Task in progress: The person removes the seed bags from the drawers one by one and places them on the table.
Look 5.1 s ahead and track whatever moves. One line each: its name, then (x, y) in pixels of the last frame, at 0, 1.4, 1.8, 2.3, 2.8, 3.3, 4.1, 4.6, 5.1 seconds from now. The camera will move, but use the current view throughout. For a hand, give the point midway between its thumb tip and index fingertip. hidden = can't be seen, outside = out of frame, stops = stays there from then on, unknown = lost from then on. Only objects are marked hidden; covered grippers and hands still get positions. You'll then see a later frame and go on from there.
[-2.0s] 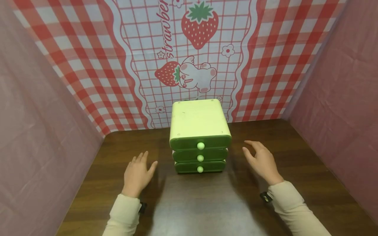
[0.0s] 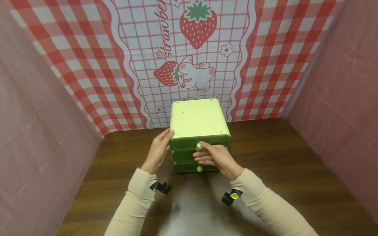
green top drawer with round knob: (200, 142) (204, 160) (205, 164) stops
right hand: (200, 146) (207, 176) (207, 185) (207, 188) (208, 198) (220, 189) (209, 151) (204, 157) (203, 158)

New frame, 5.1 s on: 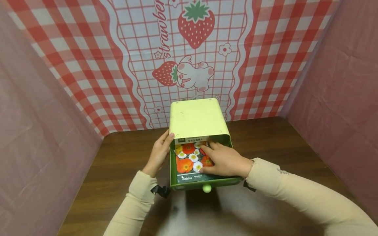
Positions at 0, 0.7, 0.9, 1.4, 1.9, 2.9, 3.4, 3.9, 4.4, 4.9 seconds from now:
orange and white poppy seed packet: (196, 158) (193, 159) (191, 158) (191, 160) (191, 160) (201, 160) (208, 167) (232, 124) (243, 118) (240, 127)
right hand: (203, 158) (202, 155) (203, 151) (209, 143) (207, 154) (217, 152) (226, 158) (250, 125) (259, 118) (255, 128)

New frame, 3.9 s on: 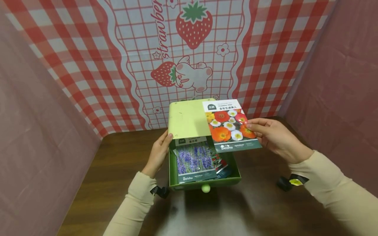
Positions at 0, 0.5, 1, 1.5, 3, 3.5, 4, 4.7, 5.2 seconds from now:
orange and white poppy seed packet: (230, 124) (241, 118) (238, 127) (238, 136) (237, 143) (238, 140) stops
right hand: (248, 124) (258, 117) (253, 127) (250, 137) (246, 144) (239, 124) (221, 136) (205, 155) (203, 157)

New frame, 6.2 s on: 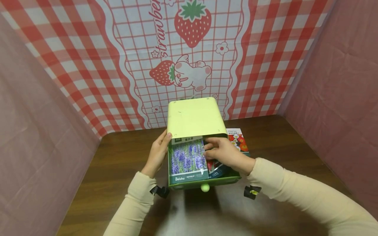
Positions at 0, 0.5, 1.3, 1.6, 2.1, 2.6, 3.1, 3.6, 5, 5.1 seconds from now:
purple lavender seed packet: (188, 159) (189, 160) (200, 159) (207, 164) (216, 169) (231, 144) (248, 118) (253, 125) (252, 141) (252, 141)
right hand: (208, 145) (206, 152) (218, 148) (226, 154) (238, 158) (253, 140) (268, 120) (270, 127) (266, 145) (266, 144)

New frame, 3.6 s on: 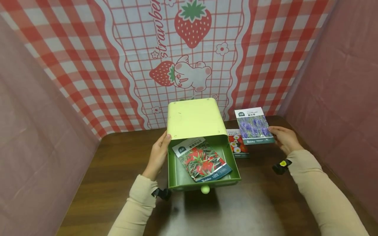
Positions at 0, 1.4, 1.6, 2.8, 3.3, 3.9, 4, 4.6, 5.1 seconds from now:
purple lavender seed packet: (253, 126) (252, 142) stops
right hand: (270, 128) (267, 145) (267, 145) (223, 136) (208, 152) (207, 158) (208, 158) (205, 155) (205, 153)

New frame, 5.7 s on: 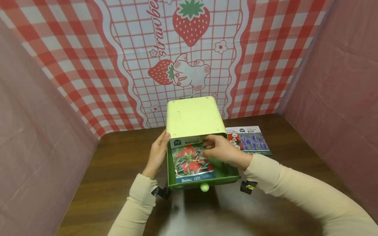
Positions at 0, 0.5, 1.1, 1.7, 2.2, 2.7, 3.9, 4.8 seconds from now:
red balsam flower seed packet: (192, 159) (190, 160) (189, 160) (193, 157) (200, 159) (216, 167) hidden (272, 137)
right hand: (204, 144) (206, 142) (207, 156) (209, 151) (218, 150) (237, 157) unknown

